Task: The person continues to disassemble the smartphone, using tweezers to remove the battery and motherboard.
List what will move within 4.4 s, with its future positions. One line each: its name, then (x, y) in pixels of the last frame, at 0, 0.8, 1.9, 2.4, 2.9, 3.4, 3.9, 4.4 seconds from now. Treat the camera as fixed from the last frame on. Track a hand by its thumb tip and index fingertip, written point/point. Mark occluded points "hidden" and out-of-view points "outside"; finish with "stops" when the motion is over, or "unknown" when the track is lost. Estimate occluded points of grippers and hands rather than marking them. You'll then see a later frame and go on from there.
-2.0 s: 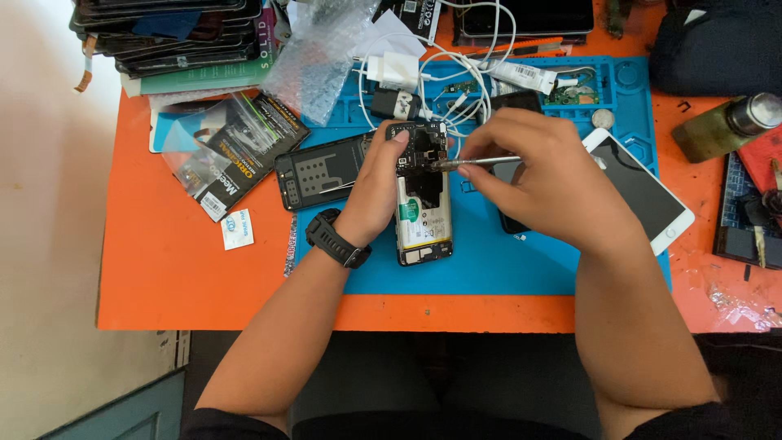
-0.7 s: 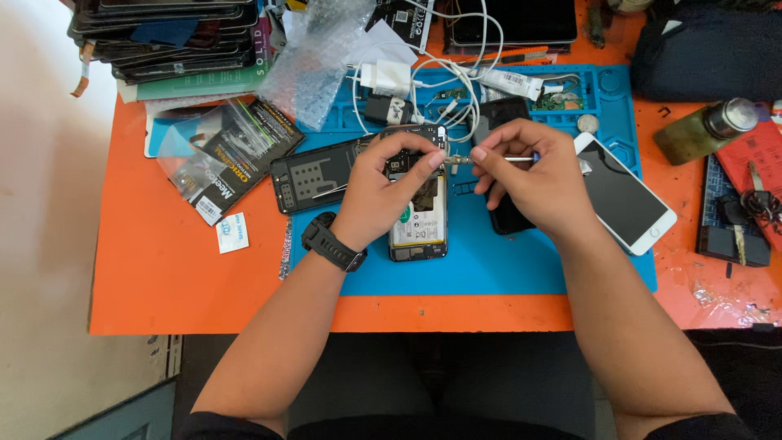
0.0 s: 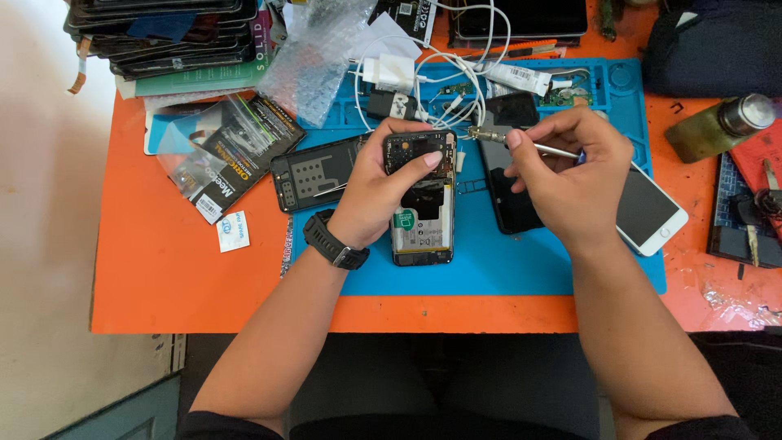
opened smartphone with exposed battery: (422, 198) (421, 202) (407, 198) (407, 204) stops
silver screwdriver with blue cap: (527, 143) (529, 156) (501, 165) (493, 166) (483, 162) (477, 156) (483, 152) (482, 148)
black motherboard cover plate: (420, 155) (421, 159) (403, 157) (411, 162) stops
left hand: (436, 157)/(430, 127) (422, 163)/(427, 136) (359, 137)/(411, 130) (382, 134)/(442, 127) (386, 131)/(447, 132) stops
right hand: (514, 130)/(530, 137) (515, 140)/(537, 156) (504, 159)/(497, 154) (467, 151)/(484, 159) (451, 143)/(470, 159) (441, 149)/(461, 158) (447, 146)/(466, 151) (449, 152)/(458, 146)

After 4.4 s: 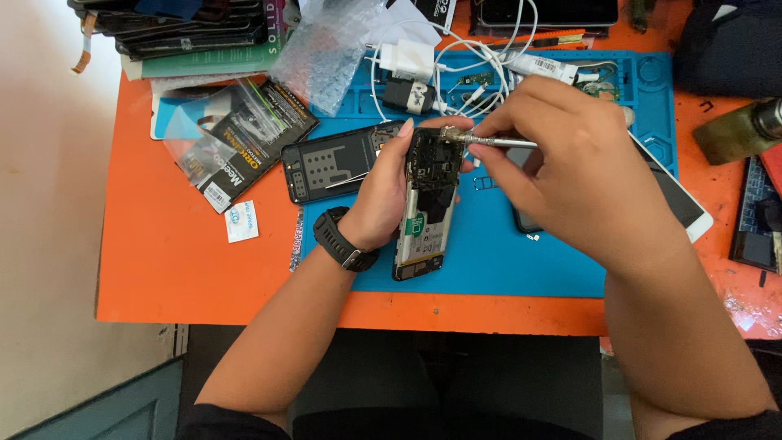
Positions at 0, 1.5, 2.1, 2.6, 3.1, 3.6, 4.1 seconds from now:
silver screwdriver with blue cap: (511, 143) (506, 139) (507, 141) (525, 151) (522, 158) (522, 164) (527, 152)
left hand: (410, 122)/(470, 125) (432, 150)/(467, 127) (432, 149)/(468, 126) (434, 151)/(444, 108) (455, 145)/(457, 138) (460, 150)/(465, 145) (437, 130)/(432, 87)
right hand: (475, 146)/(485, 140) (474, 145)/(472, 115) (480, 153)/(480, 135) (502, 151)/(511, 148) (508, 154)/(514, 151) (505, 160)/(507, 156) (512, 151)/(505, 136)

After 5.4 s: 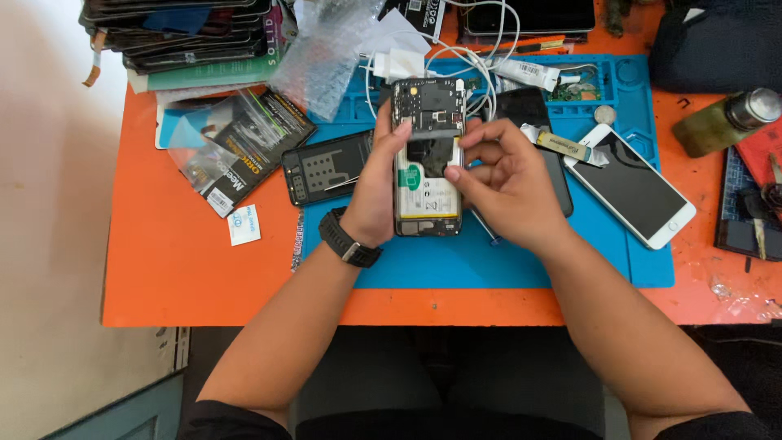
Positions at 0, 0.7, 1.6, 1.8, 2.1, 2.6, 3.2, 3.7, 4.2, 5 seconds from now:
opened smartphone with exposed battery: (428, 159) (433, 185) (442, 200) (446, 205) (441, 189) (379, 138) (366, 132) (375, 120) (469, 135) (465, 132)
black motherboard cover plate: (429, 108) (455, 136) (514, 109) (524, 116) (534, 111) (445, 219) stops
left hand: (417, 122)/(399, 90) (411, 131)/(451, 126) (424, 141)/(479, 147) (443, 155)/(489, 169) (412, 144)/(480, 144) (344, 117)/(394, 79) (360, 128)/(364, 73) (370, 119)/(349, 62) (456, 168)/(410, 108) (454, 184)/(394, 74)
right hand: (448, 169)/(462, 141) (455, 164)/(459, 157) (505, 125)/(562, 77) (524, 113)/(544, 91) (546, 103)/(583, 84) (436, 201)/(432, 190) (458, 164)/(458, 152) (443, 196)/(449, 139) (538, 120)/(532, 97) (530, 119)/(539, 87)

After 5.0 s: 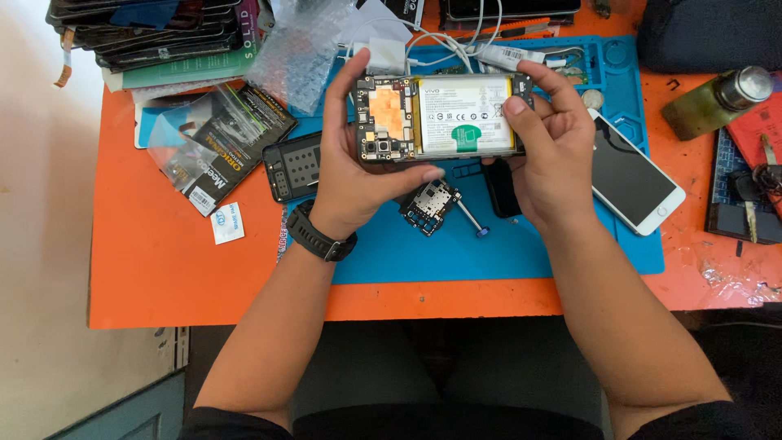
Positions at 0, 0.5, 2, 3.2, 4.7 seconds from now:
opened smartphone with exposed battery: (444, 117) (415, 120) (435, 111) (444, 129) (448, 128)
left hand: (431, 172)/(364, 58) (398, 132)/(360, 87) (398, 115)/(407, 105) (443, 162)/(446, 134) (438, 151)/(449, 132)
right hand: (511, 102)/(521, 69) (456, 145)/(463, 125) (450, 153)/(447, 126) (499, 137)/(498, 124) (490, 126)/(478, 117)

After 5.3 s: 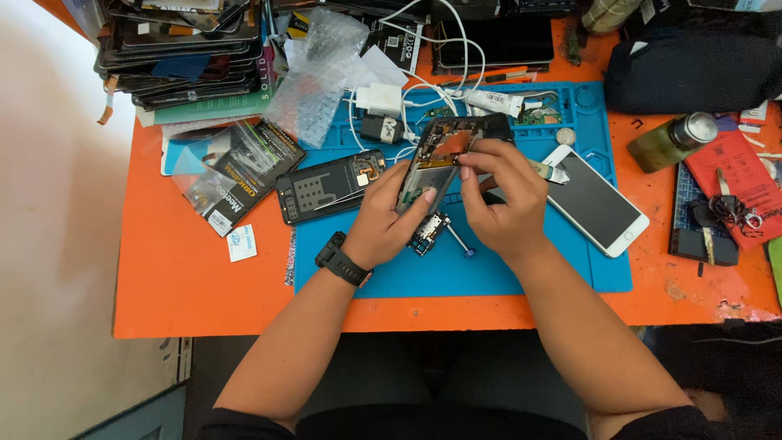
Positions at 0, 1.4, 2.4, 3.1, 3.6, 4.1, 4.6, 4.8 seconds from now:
opened smartphone with exposed battery: (439, 166) (439, 169) (442, 166) (432, 171) (430, 173) (439, 150) (433, 159) (430, 162)
left hand: (430, 188)/(437, 166) (434, 196)/(441, 170) (435, 190)/(443, 166) (429, 191)/(434, 166) (431, 192)/(431, 164) (404, 164)/(396, 139) (397, 162)/(387, 139) (397, 162)/(386, 142)
right hand: (472, 164)/(460, 159) (483, 156)/(468, 162) (457, 166)/(482, 147) (461, 170)/(479, 158) (451, 175)/(511, 104) (449, 178)/(512, 123) (443, 185)/(490, 127) (440, 189)/(481, 136)

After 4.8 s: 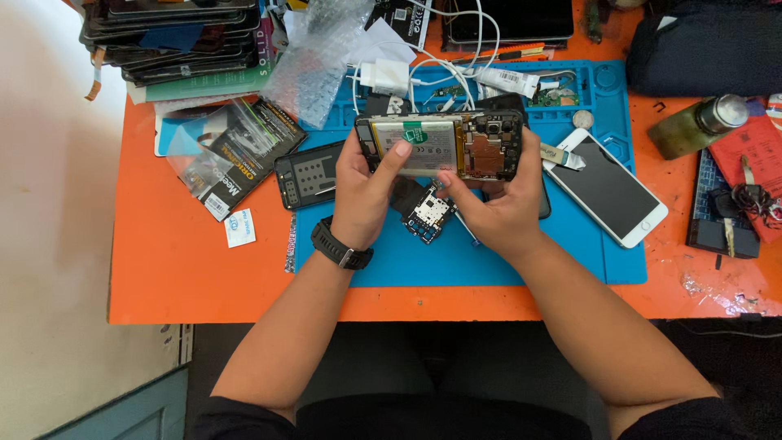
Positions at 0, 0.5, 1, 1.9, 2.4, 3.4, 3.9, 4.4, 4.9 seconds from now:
opened smartphone with exposed battery: (440, 144) (451, 147) (436, 160) (429, 135) (451, 146) (455, 153) (458, 152) (459, 149) (462, 142)
left hand: (405, 144)/(393, 122) (417, 151)/(424, 147) (382, 141)/(389, 139) (399, 151)/(401, 142) (430, 172)/(435, 156) (433, 169)/(437, 160) (419, 165)/(422, 162) (427, 167)/(426, 161) (419, 161)/(421, 158)
right hand: (450, 173)/(496, 117) (466, 167)/(498, 114) (447, 184)/(469, 130) (475, 149)/(513, 140) (448, 160)/(449, 162) (448, 165)/(441, 172) (443, 163)/(436, 176) (437, 168)/(446, 169) (442, 158)/(440, 169)

